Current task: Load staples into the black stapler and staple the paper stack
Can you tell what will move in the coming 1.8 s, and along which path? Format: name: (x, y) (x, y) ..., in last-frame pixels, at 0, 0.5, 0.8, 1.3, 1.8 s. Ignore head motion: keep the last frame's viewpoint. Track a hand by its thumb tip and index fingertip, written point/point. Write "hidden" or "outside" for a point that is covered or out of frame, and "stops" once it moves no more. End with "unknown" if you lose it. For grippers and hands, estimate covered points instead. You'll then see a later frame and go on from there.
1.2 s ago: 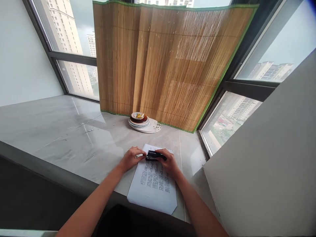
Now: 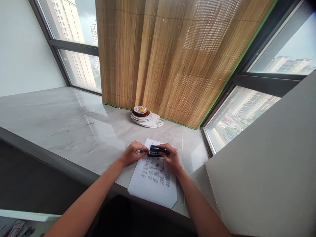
black stapler: (158, 151) (159, 150) (163, 150) (155, 156) (180, 142)
left hand: (148, 153)/(149, 152) (148, 153)/(149, 152) (147, 152)/(148, 151) (147, 154)/(145, 150) (128, 141)/(129, 137)
right hand: (160, 152)/(158, 147) (161, 151)/(159, 147) (164, 150)/(163, 146) (157, 156)/(155, 151) (182, 142)/(184, 138)

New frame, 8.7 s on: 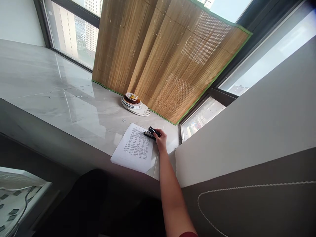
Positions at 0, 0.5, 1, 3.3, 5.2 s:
white wired earphone: hidden hidden outside (42, 230) hidden

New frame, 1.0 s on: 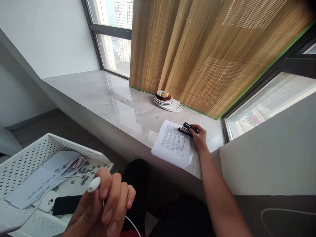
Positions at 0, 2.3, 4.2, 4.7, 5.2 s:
white wired earphone: (94, 184) (127, 187) hidden hidden hidden
left hand: (103, 188)/(98, 202) (130, 184)/(131, 202) unknown

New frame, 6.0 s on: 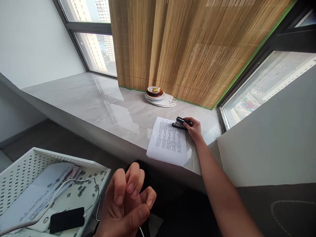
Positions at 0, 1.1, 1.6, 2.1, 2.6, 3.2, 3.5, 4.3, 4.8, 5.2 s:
black stapler: (182, 123) (182, 123) (182, 123) (182, 123) (185, 120) (193, 118) (191, 118) (189, 119) (182, 119) (182, 119)
left hand: (146, 206)/(120, 201) (144, 214)/(122, 206) (143, 214)/(121, 207) (142, 204)/(124, 202) (149, 144)/(141, 150) (174, 120)/(175, 119) (176, 124)/(177, 120) (171, 118)/(175, 117) (177, 126)/(177, 122) (178, 124)/(178, 119)
right hand: (184, 123)/(183, 119) (183, 123)/(183, 119) (183, 123)/(183, 119) (183, 123)/(183, 119) (188, 120)/(187, 117) (196, 120)/(194, 115) (194, 119)/(192, 116) (192, 119)/(190, 116) (183, 120)/(180, 115) (184, 120)/(180, 115)

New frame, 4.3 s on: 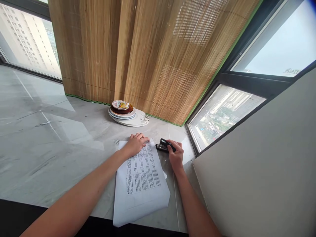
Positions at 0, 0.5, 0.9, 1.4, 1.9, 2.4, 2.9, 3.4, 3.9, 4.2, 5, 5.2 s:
black stapler: (165, 145) (159, 148) (158, 147) (157, 148) (156, 148) (156, 148) (155, 147) (167, 145) (161, 144) (144, 160) (151, 156) (151, 156)
stack of printed paper: (140, 179) (134, 186) (143, 181) stops
left hand: (145, 144)/(149, 142) (152, 155)/(152, 149) (153, 153)/(153, 145) (154, 153)/(152, 145) (154, 153)/(152, 146) (153, 154)/(153, 146) (153, 156)/(152, 145) (150, 151)/(151, 147) (144, 135)/(146, 136) (142, 135)/(143, 137) (142, 130)/(144, 133) (143, 131)/(144, 134)
right hand: (169, 146)/(166, 141) (159, 149)/(155, 143) (160, 149)/(155, 143) (159, 149)/(153, 143) (161, 151)/(153, 144) (161, 152)/(151, 145) (158, 151)/(152, 143) (170, 148)/(168, 139) (160, 147)/(163, 137) (144, 164)/(143, 154) (165, 151)/(162, 148) (167, 155)/(156, 151)

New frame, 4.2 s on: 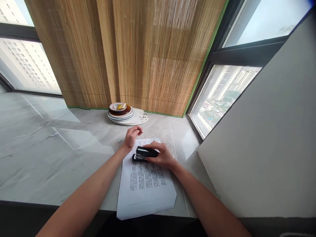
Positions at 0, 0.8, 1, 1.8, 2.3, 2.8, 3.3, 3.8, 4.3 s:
black stapler: (145, 154) (152, 150) (152, 150) (151, 150) (153, 143) (155, 140) (157, 139) (151, 153) (152, 154)
left hand: (140, 132)/(141, 133) (141, 127)/(143, 130) (141, 127)/(143, 131) (137, 127)/(141, 129) (138, 127)/(142, 128) (142, 130)/(148, 135) (143, 132)/(148, 132) (146, 130)/(146, 127) (150, 137)/(147, 132)
right hand: (145, 158)/(143, 148) (164, 143)/(162, 140) (167, 147)/(156, 144) (162, 146)/(158, 149) (153, 147)/(153, 144) (161, 143)/(150, 140) (162, 141)/(153, 138) (149, 157)/(150, 151) (152, 145)/(148, 139)

